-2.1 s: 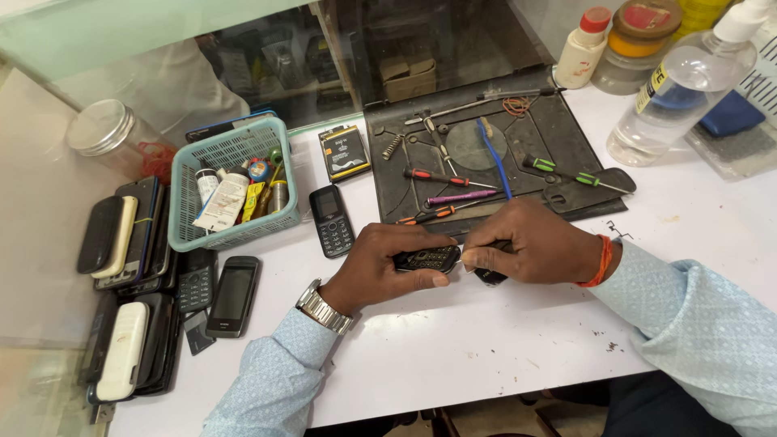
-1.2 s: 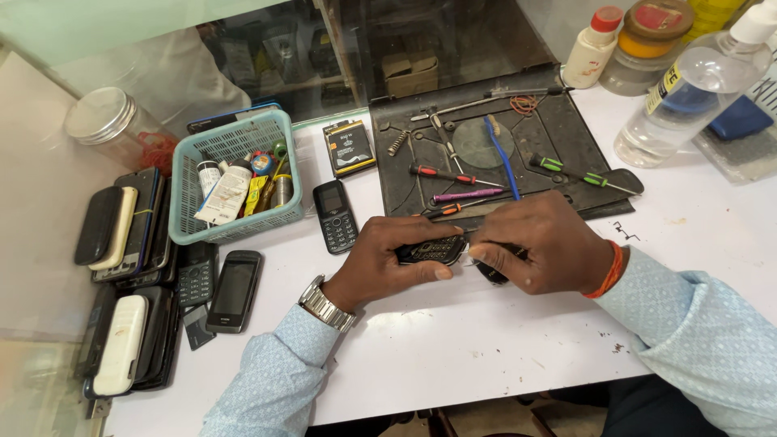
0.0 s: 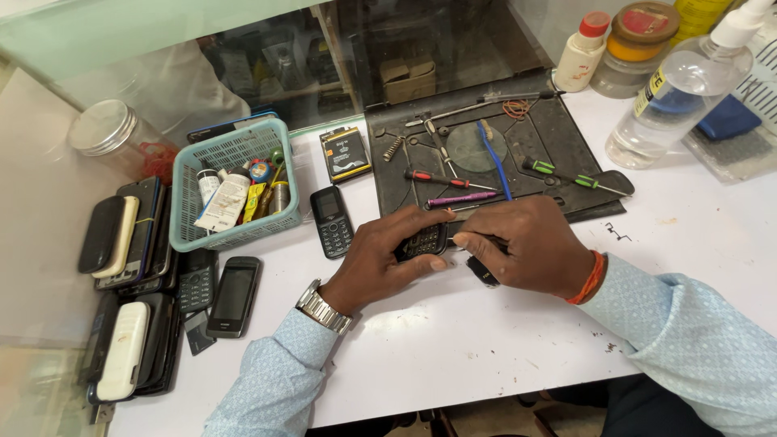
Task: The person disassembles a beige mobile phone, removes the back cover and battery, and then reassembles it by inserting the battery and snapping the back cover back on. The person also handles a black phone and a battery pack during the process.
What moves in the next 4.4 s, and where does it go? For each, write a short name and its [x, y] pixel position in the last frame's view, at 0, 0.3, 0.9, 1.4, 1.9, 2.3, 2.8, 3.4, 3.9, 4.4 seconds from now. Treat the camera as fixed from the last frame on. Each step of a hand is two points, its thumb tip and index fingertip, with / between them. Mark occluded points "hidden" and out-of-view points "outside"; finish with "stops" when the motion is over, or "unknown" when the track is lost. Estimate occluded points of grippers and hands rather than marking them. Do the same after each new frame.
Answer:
black card with gold lettering: [484, 269] [484, 269] [489, 264] [493, 260] [491, 263] [496, 266] [466, 235] stops
curved metal tweezers: [478, 239] [477, 238] [444, 269] [447, 246] stops
left hand: [449, 271]/[449, 217] [447, 268]/[447, 218] [432, 265]/[436, 209] [423, 255]/[432, 209] [419, 254]/[433, 215] [421, 253]/[435, 215] [440, 268]/[447, 225] [443, 269]/[451, 232] [443, 268]/[456, 234] [446, 269]/[458, 233]
right hand: [459, 241]/[463, 232] [459, 242]/[462, 237] [453, 277]/[439, 260] [490, 273]/[485, 229] [493, 282]/[483, 242] [495, 288]/[509, 258] [464, 240]/[465, 225] [460, 246]/[463, 234] [459, 246]/[460, 236] [461, 248]/[456, 236]

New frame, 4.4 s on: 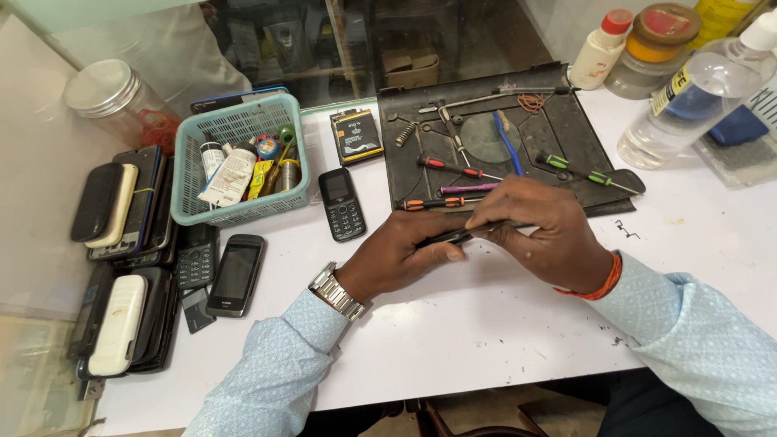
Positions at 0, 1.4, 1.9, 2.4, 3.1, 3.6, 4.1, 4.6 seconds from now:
beige keypad phone: [447, 238] [446, 239] [445, 241] [443, 198] [442, 208] [446, 214] stops
black phone back cover: hidden hidden hidden [445, 207] [443, 217] [443, 223] stops
black card with gold lettering: [492, 227] [473, 247] [468, 245] [512, 164] [508, 173] [496, 189] [487, 195] [473, 208]
left hand: [461, 256]/[471, 221] [466, 259]/[474, 224] [472, 285]/[470, 225] [429, 226]/[459, 178] [462, 258]/[464, 197] [458, 239]/[462, 203] [468, 251]/[461, 200] [468, 254]/[462, 208]
right hand: [477, 236]/[473, 223] [481, 244]/[476, 233] [473, 257]/[471, 236] [493, 184]/[493, 176] [491, 197]/[487, 183] [480, 218]/[482, 196] [473, 224]/[482, 198] [471, 235]/[471, 198]

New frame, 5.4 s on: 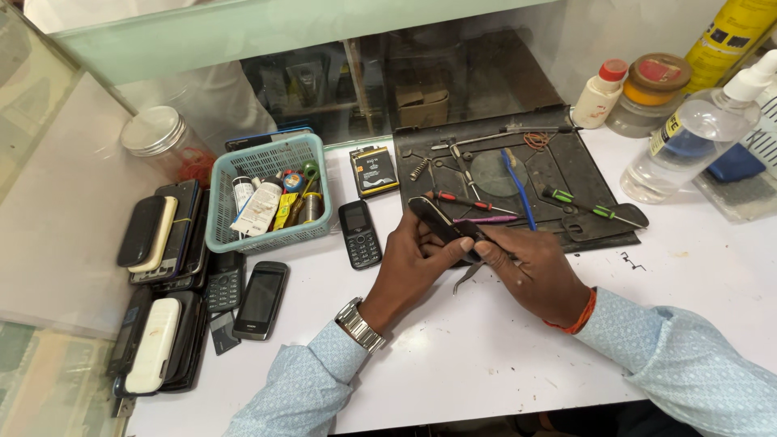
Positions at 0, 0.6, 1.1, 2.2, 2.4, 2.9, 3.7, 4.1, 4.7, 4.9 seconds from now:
beige keypad phone: [442, 226] [440, 228] [439, 223] [442, 231] [442, 230] [443, 231] [442, 233] [438, 229] [426, 225] [424, 225]
black card with gold lettering: [474, 232] [471, 232] [479, 229] [480, 248] [481, 249] [485, 245] [482, 248] [473, 239] [461, 225] [457, 224]
left hand: [466, 244]/[450, 210] [465, 252]/[440, 197] [462, 246]/[436, 195] [467, 262]/[438, 198] [469, 260]/[438, 192] [456, 246]/[425, 185] [452, 238]/[444, 198] [444, 227]/[436, 196] [428, 212]/[419, 206] [424, 207]/[416, 208]
right hand: [476, 249]/[471, 230] [476, 244]/[474, 239] [477, 260]/[463, 237] [478, 273]/[469, 256] [476, 273]/[466, 247] [481, 271]/[475, 255] [479, 273]/[471, 249] [481, 253]/[466, 222] [480, 241]/[496, 256] [476, 242]/[495, 259]

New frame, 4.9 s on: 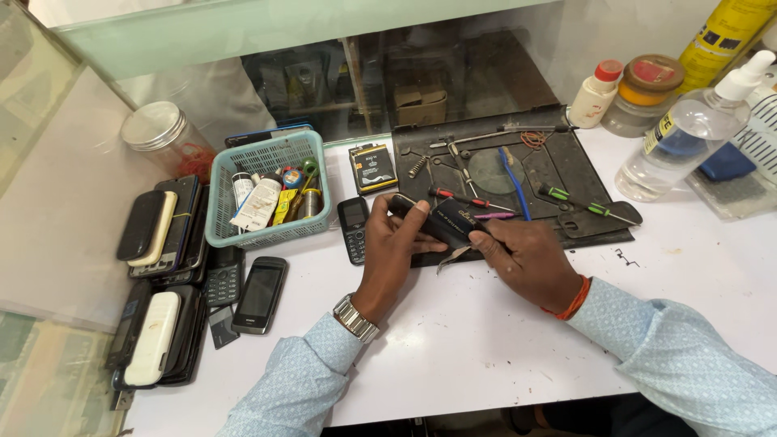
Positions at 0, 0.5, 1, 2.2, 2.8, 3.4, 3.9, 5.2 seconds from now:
beige keypad phone: [422, 221] [421, 227] [424, 224] [415, 227] [419, 230] [438, 243] [434, 226] [438, 232]
black phone back cover: [424, 222] [425, 225] [426, 219] [416, 222] [420, 223] [438, 221] [475, 190] [484, 205]
black card with gold lettering: [454, 221] [458, 215] [459, 208] hidden hidden hidden [473, 233] [473, 233]
left hand: [422, 203]/[414, 205] [416, 200]/[421, 184] [387, 172]/[413, 189] [358, 178]/[410, 192] [352, 190]/[409, 193] [377, 183]/[428, 194] [383, 184]/[441, 192] [381, 184]/[462, 187]
right hand: [473, 239]/[492, 255] [476, 227]/[473, 259] [455, 259]/[463, 200] [468, 249]/[455, 229] [441, 279]/[450, 257] [447, 243]/[449, 208] [481, 197]/[472, 192] [473, 219]/[461, 211]

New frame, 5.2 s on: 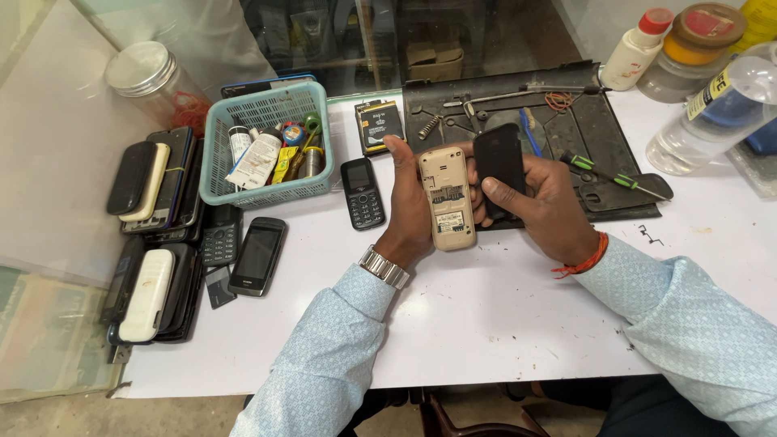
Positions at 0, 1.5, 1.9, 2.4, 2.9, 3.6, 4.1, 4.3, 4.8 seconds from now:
beige keypad phone: [448, 199] [448, 197] [420, 183] [400, 173] [422, 185] [425, 186] [437, 191] [440, 193] [442, 197]
black phone back cover: [500, 171] [500, 173] [529, 147] [495, 178] [495, 180] [488, 187] [501, 173] stops
black card with gold lettering: [486, 202] [486, 202] [486, 202] [486, 202] [486, 202] [487, 226] [490, 215] stops
left hand: [388, 144]/[477, 150] [387, 146]/[480, 151] [349, 146]/[434, 138] [327, 141]/[410, 129] [355, 142]/[437, 143] [362, 146]/[440, 148] [378, 145]/[452, 162] [382, 146]/[449, 168] [383, 145]/[463, 170]
right hand: [487, 186]/[474, 177] [486, 187]/[471, 179] [505, 154]/[499, 145] [476, 208]/[497, 167] [473, 210]/[492, 173] [467, 220]/[472, 190] [473, 199]/[476, 179] stops

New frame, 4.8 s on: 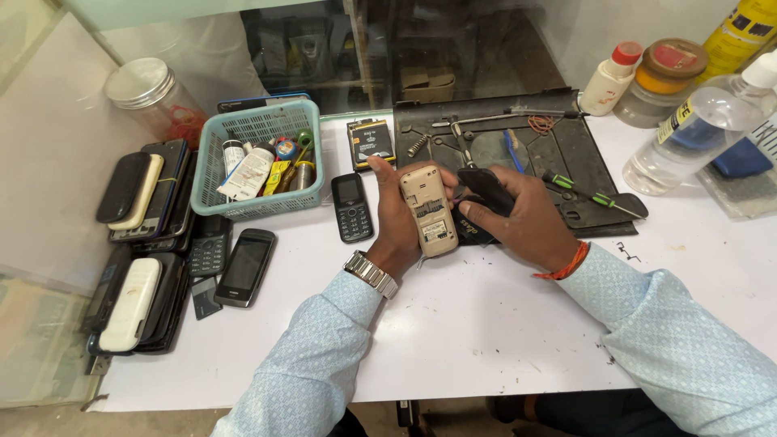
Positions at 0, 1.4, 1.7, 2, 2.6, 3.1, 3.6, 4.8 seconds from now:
beige keypad phone: [429, 211] [418, 210] [416, 213] [415, 208] [396, 197] [399, 199] [407, 203] [438, 200]
black phone back cover: [488, 193] [487, 185] [497, 181] [503, 197] [473, 225] [528, 181] [525, 171] [485, 196]
black card with gold lettering: [474, 231] [487, 227] [494, 224] [507, 271] stops
curved metal tweezers: [456, 242] [456, 242] [456, 242] [456, 242] [440, 252] hidden hidden hidden
left hand: [372, 160]/[449, 186] [352, 163]/[429, 184] [350, 168]/[426, 188] [347, 164]/[424, 181] [324, 165]/[401, 170] [328, 166]/[403, 173] [338, 169]/[414, 178] [390, 168]/[463, 175]
right hand: [463, 211]/[464, 195] [470, 211]/[466, 199] [476, 204]/[473, 192] [483, 218]/[482, 211] [461, 247]/[453, 218] [510, 209]/[506, 185] [515, 196]/[514, 164] [458, 214]/[462, 218]

